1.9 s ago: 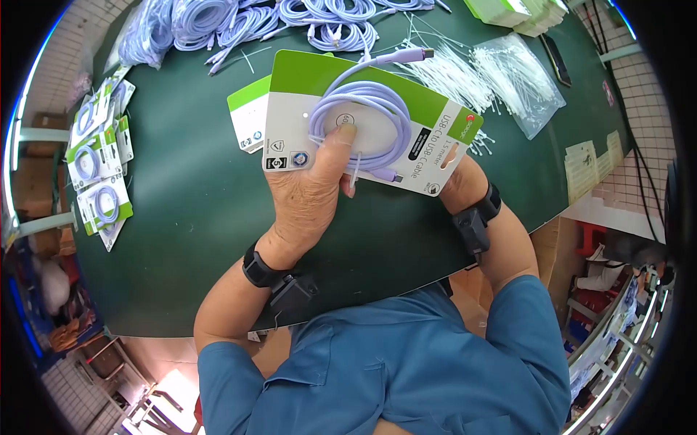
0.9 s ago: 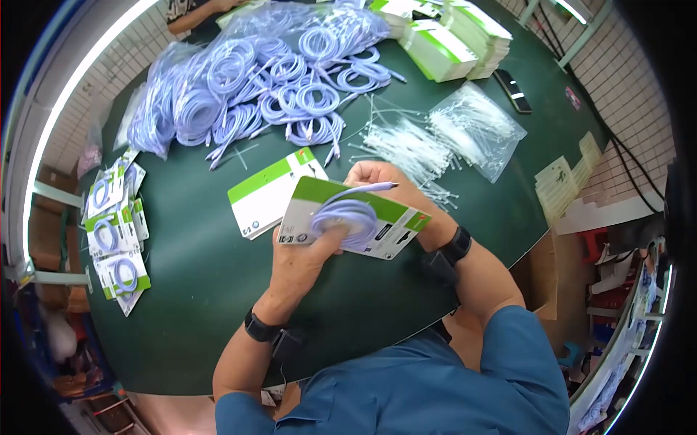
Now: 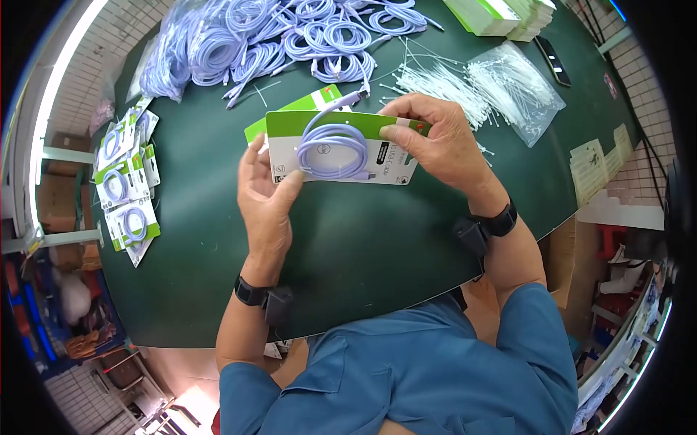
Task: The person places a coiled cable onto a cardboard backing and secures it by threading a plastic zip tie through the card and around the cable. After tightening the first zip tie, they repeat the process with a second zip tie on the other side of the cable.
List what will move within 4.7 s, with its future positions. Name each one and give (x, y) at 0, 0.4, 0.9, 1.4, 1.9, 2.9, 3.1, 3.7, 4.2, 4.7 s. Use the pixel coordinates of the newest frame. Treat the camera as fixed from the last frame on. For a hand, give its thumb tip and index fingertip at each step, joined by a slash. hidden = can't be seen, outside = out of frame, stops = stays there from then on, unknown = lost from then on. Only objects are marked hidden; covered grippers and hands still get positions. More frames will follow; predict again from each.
green and white backing card: (344, 147) (344, 171) (343, 166) (343, 160) (341, 163) (350, 163) (368, 179) (377, 186) (387, 193) (393, 199)
coiled lavender USB cable: (333, 151) (330, 178) (340, 175) (343, 169) (342, 172) (337, 175) (357, 189) (366, 196) (375, 201) (380, 206)
white plastic zip tie: (340, 172) (342, 161) (346, 147) (341, 143) (336, 145) (332, 148) (349, 161) (356, 168) (366, 172) (370, 176)
white plastic zip tie: hidden hidden hidden hidden hidden (443, 158) (443, 159) (440, 142) (441, 146) (413, 153)
left hand: (300, 166)/(272, 131) (313, 178)/(306, 135) (320, 179)/(330, 149) (321, 172)/(323, 162) (323, 174)/(322, 169) (315, 176)/(311, 170) (337, 188)/(336, 188) (345, 194)/(341, 195) (353, 201)/(350, 199) (356, 206)/(354, 205)
right hand: (386, 133)/(381, 123) (372, 157)/(366, 145) (360, 170)/(357, 154) (362, 165)/(366, 154) (363, 168)/(364, 157) (426, 123)/(430, 118) (423, 119)/(425, 116) (425, 92)/(427, 86) (442, 73)/(447, 67) (394, 110)/(393, 108)

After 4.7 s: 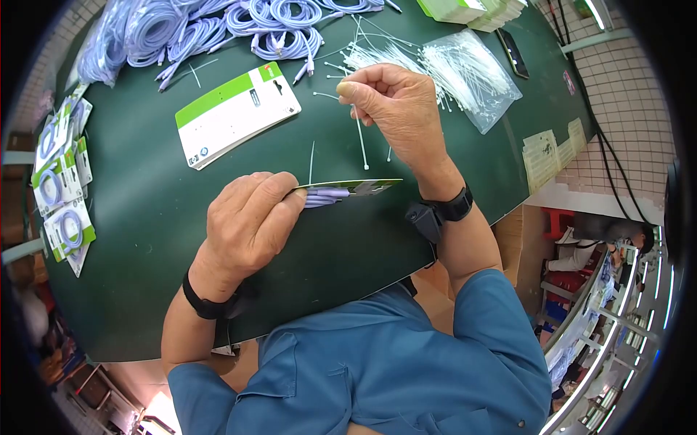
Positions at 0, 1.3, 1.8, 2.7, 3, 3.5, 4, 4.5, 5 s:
green and white backing card: (338, 189) (318, 179) (321, 182) (316, 181) (316, 179) (319, 180) (324, 181) stops
coiled lavender USB cable: (322, 197) (310, 188) (310, 190) (305, 188) (305, 187) (307, 188) (312, 190) stops
white plastic zip tie: (311, 163) (296, 153) (294, 157) (289, 154) (290, 154) (294, 153) (299, 154) (300, 159) (299, 165)
white plastic zip tie: (360, 137) hidden hidden hidden hidden (337, 108) (318, 117) (308, 121) (304, 129)
left hand: (295, 198)/(293, 197) (285, 191)/(285, 187) (285, 189)/(283, 190) (282, 190)/(279, 191) (281, 190)/(278, 189) (281, 196)/(282, 188) (287, 197)/(288, 188) (290, 194)/(288, 185) (289, 191)/(286, 190)
right hand: (341, 89)/(340, 87) (324, 102)/(330, 99) (328, 97)/(335, 90) (322, 96)/(322, 86) (334, 94)/(331, 94) (331, 96)/(326, 95) (310, 115)/(315, 118) (300, 125)/(305, 126) (296, 134)/(300, 136)

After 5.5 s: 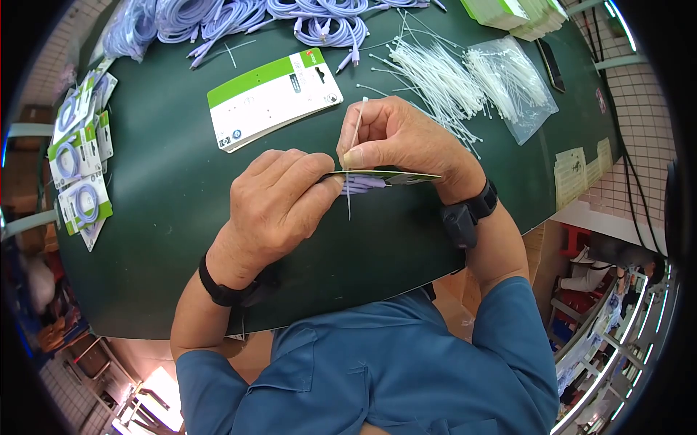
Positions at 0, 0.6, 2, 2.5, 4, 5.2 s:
green and white backing card: (368, 176) (368, 176) (319, 133) (314, 132) (334, 197) (337, 207)
coiled lavender USB cable: (359, 184) (360, 184) (303, 149) (306, 151) (331, 196) (337, 204)
white plastic zip tie: (350, 160) (350, 186) hidden hidden (326, 139) (325, 128)
left hand: (327, 187)/(331, 181) (327, 184)/(327, 184) (278, 146)/(270, 136) (283, 153)/(272, 144) (313, 180)/(312, 168) (317, 189)/(318, 179)
right hand: (342, 156)/(346, 153) (345, 144)/(343, 160) (398, 107)/(428, 90) (326, 145)/(331, 134) (322, 157)/(327, 148) (320, 134)/(332, 130)

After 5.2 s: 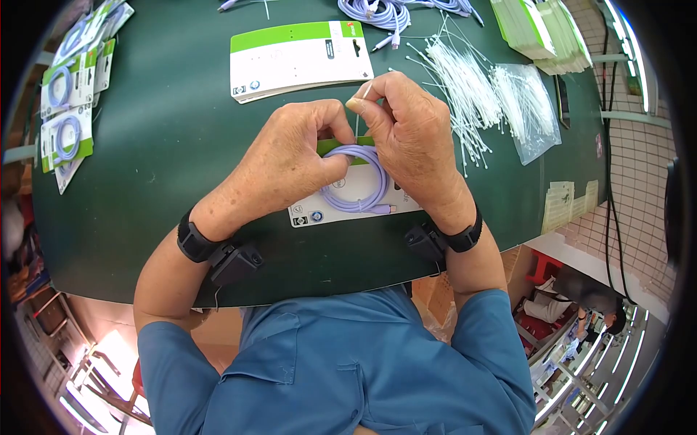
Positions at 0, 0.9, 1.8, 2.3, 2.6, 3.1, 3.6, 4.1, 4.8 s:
green and white backing card: (354, 183) (345, 175) (341, 161) (336, 163) (337, 164) (336, 164) (342, 170) (348, 163) (367, 165)
coiled lavender USB cable: (354, 179) (343, 175) (334, 161) (332, 163) (332, 163) (333, 163) (334, 168) (336, 164) (344, 170)
white plastic zip tie: (359, 204) (349, 202) (341, 193) (340, 194) (342, 195) (342, 195) (345, 201) (343, 197) (353, 207)
white plastic zip tie: (363, 98) (378, 159) (358, 150) (360, 137) (356, 136) (357, 137) (345, 140) (339, 136) (335, 143)
left hand: (337, 159)/(339, 149) (333, 153)/(339, 138) (315, 140)/(343, 119) (311, 142)/(339, 123) (312, 143)/(339, 124) (313, 144)/(338, 124) (320, 141)/(344, 125) (306, 142)/(337, 124) (311, 146)/(343, 127)
right hand: (355, 103)/(369, 102) (366, 154)/(345, 138) (368, 158)/(370, 166) (361, 154)/(371, 164) (357, 154)/(366, 163) (358, 151)/(363, 158) (355, 157)/(348, 158) (444, 91)/(455, 79) (369, 189)/(354, 135)

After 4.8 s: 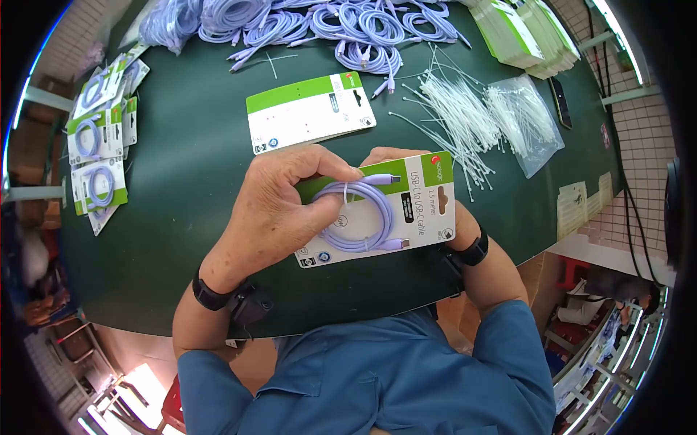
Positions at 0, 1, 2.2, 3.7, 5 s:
green and white backing card: (372, 209) (383, 226) (359, 141) (372, 128) (339, 159)
coiled lavender USB cable: (354, 215) (366, 227) (352, 166) (360, 150) (348, 165)
white plastic zip tie: (365, 245) (372, 238) (386, 162) (394, 152) hidden
white plastic zip tie: (345, 192) (370, 181) (320, 147) (325, 143) hidden
left hand: (325, 198)/(350, 179) (359, 232)/(377, 201) (328, 150)/(325, 132) (347, 160)/(349, 146) (333, 147)/(279, 85)
right hand: (377, 228)/(362, 182) (380, 169)/(388, 169) (373, 163)/(359, 144) (382, 149)/(372, 130) (372, 167)/(377, 137)

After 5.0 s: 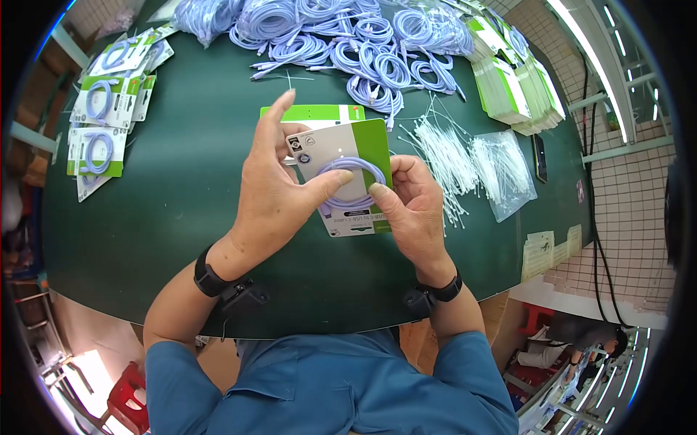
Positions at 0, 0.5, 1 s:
green and white backing card: (344, 177) (342, 183) (329, 150)
coiled lavender USB cable: (351, 184) (344, 185) (332, 164)
left hand: (343, 166)/(309, 103) (340, 168)/(334, 152) (313, 153)/(307, 132)
right hand: (370, 189)/(377, 165) (362, 189)/(366, 171) (424, 171)/(428, 167)

